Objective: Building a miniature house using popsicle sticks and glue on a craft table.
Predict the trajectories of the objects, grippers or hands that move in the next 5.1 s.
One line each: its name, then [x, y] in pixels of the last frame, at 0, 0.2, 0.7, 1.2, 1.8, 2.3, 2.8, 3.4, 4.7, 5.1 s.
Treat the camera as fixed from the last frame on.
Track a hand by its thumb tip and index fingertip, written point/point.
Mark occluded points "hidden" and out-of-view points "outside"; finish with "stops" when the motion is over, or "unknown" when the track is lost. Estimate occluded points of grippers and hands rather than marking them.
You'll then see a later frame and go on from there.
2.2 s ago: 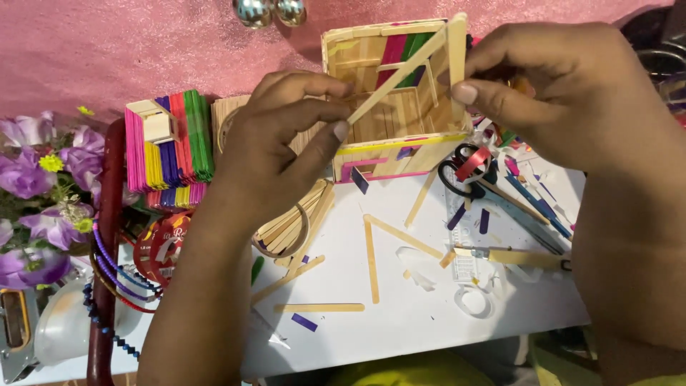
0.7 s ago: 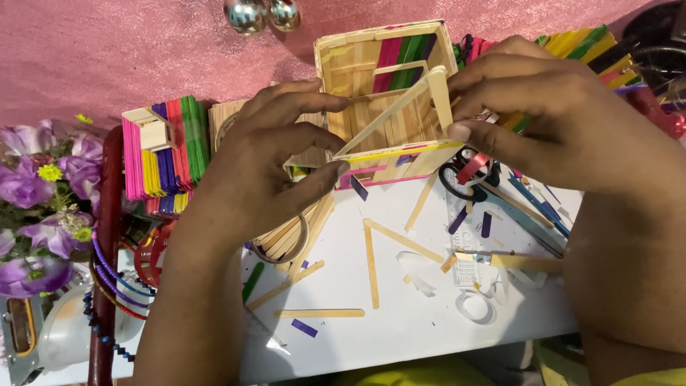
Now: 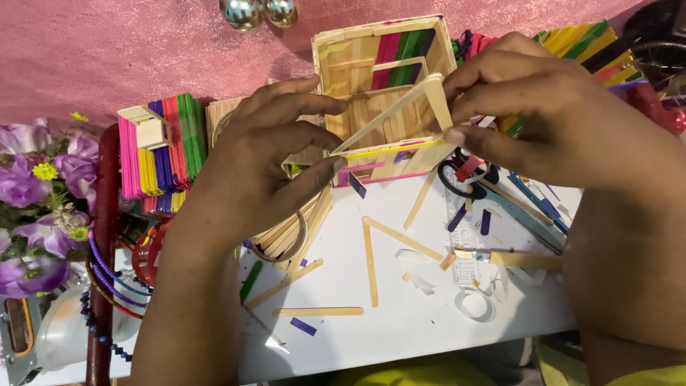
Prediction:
V-shaped popsicle stick roof frame: [428, 86] [421, 74] [412, 70] [416, 78] [422, 77] [417, 77] [418, 74] [417, 72] [408, 69] [420, 82]
left hand: [334, 160]/[335, 153] [337, 163]/[334, 154] [337, 161]/[335, 152] [336, 163]/[331, 152] [334, 165]/[332, 151] [331, 164]/[327, 147] [333, 161]/[327, 144] [331, 159]/[327, 145] [355, 140]/[342, 90] [409, 64]/[397, 82]
right hand: [456, 138]/[445, 123] [457, 136]/[446, 118] [468, 127]/[455, 121] [468, 130]/[451, 121] [463, 147]/[449, 134] [462, 146]/[446, 133] [465, 148]/[448, 133] [460, 145]/[439, 124] stops

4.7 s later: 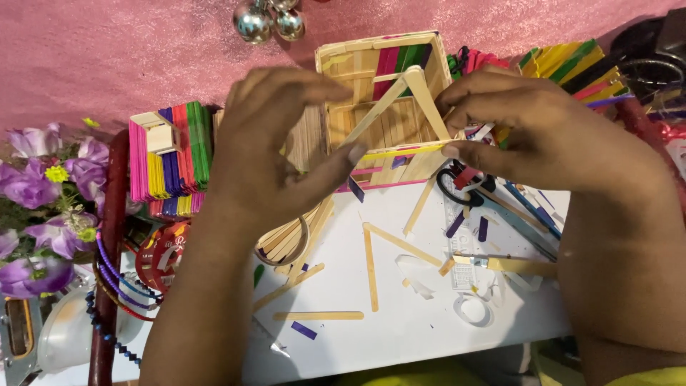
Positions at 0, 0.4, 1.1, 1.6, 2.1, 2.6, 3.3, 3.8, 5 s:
V-shaped popsicle stick roof frame: [411, 79] [421, 91] [411, 83] [409, 80] [409, 73] [410, 60] [409, 59] [412, 68] [421, 90]
left hand: [360, 144]/[349, 98] [413, 74]/[402, 90] [352, 182]/[338, 148] [337, 168]/[329, 157] [338, 166]/[330, 151] [337, 163]/[328, 145] [337, 161]/[331, 144] [339, 164]/[332, 150] [345, 163]/[335, 153]
right hand: [451, 152]/[441, 136] [454, 151]/[446, 143] [452, 155]/[438, 138] [455, 150]/[445, 142] [451, 147]/[446, 138] [453, 145]/[452, 136] [453, 144]/[443, 136] [456, 145]/[455, 143] [460, 140]/[454, 137]

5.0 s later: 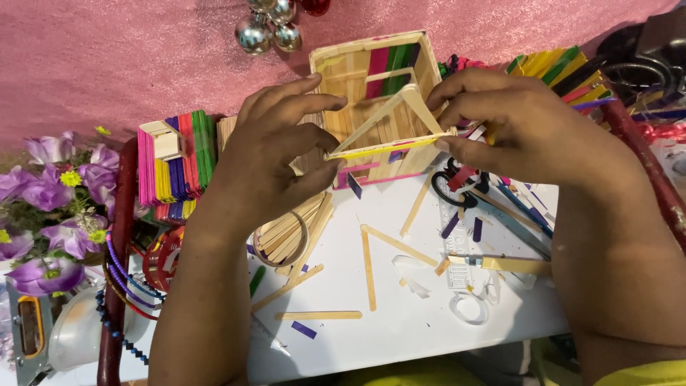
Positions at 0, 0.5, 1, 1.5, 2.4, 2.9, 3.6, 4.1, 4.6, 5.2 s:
V-shaped popsicle stick roof frame: [408, 94] [404, 86] [386, 90] [404, 114] [370, 234] [367, 240] [378, 236] [372, 236] [367, 227] [365, 220]
V-shaped popsicle stick roof frame: [368, 232] [368, 232] [368, 232] [368, 232] [368, 232] [368, 232] [362, 248] [335, 223] stops
left hand: [340, 164]/[330, 154] [342, 167]/[330, 153] [341, 169]/[334, 143] [316, 181]/[316, 111] [357, 230]/[365, 223] [353, 240]/[361, 230] [355, 243]/[354, 235] [364, 235]/[365, 235] [353, 221]/[361, 229] [356, 222]/[362, 217]
right hand: [446, 141]/[441, 138] [445, 144]/[435, 138] [438, 131]/[432, 124] [463, 162]/[452, 161] [434, 257]/[432, 262] [421, 255]/[413, 241] [438, 248]/[437, 246] [428, 244]/[425, 241] [427, 244]/[423, 247] [427, 225]/[428, 238]

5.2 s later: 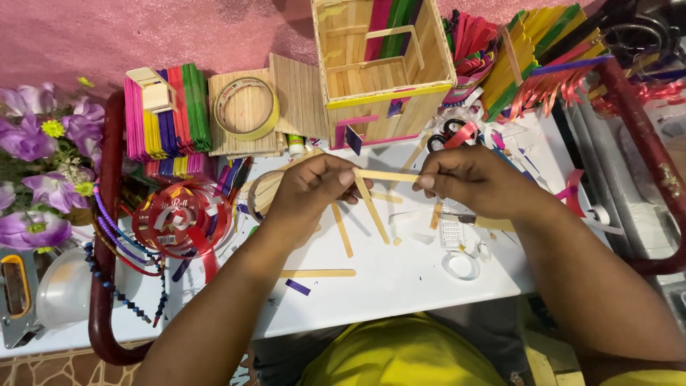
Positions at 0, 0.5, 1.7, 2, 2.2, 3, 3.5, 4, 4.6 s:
V-shaped popsicle stick roof frame: [362, 177] [358, 174] [444, 102] outside outside [412, 15] [421, 25] [426, 33] [418, 20]
left hand: [353, 177]/[359, 175] [354, 173]/[357, 171] [357, 160]/[355, 153] [342, 61]/[340, 51] [337, 69]/[341, 61] [338, 110]/[331, 92] [338, 111]/[333, 92] [340, 112]/[328, 100] [337, 102]/[329, 97]
right hand: [424, 181]/[425, 195] [411, 198]/[407, 204] [466, 156]/[462, 149] [451, 60]/[456, 51] [440, 64]/[441, 56] [435, 80]/[439, 68] [444, 98]/[438, 81] [435, 86]/[449, 87] [461, 61]/[440, 69]

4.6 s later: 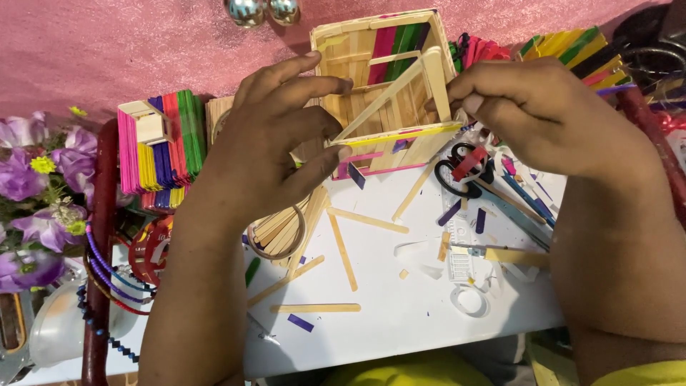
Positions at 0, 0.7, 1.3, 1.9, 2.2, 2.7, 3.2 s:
V-shaped popsicle stick roof frame: [428, 61] [429, 60] [414, 79] [413, 69] [404, 58] [392, 48] [392, 34]
left hand: [340, 147]/[331, 141] [340, 150]/[333, 140] [331, 132]/[330, 129] stops
right hand: [474, 101]/[451, 108] [450, 118]/[446, 119] [466, 118]/[446, 117] [468, 125]/[447, 125] [444, 126]/[454, 117] [449, 124]/[451, 126] [453, 117]/[457, 120]

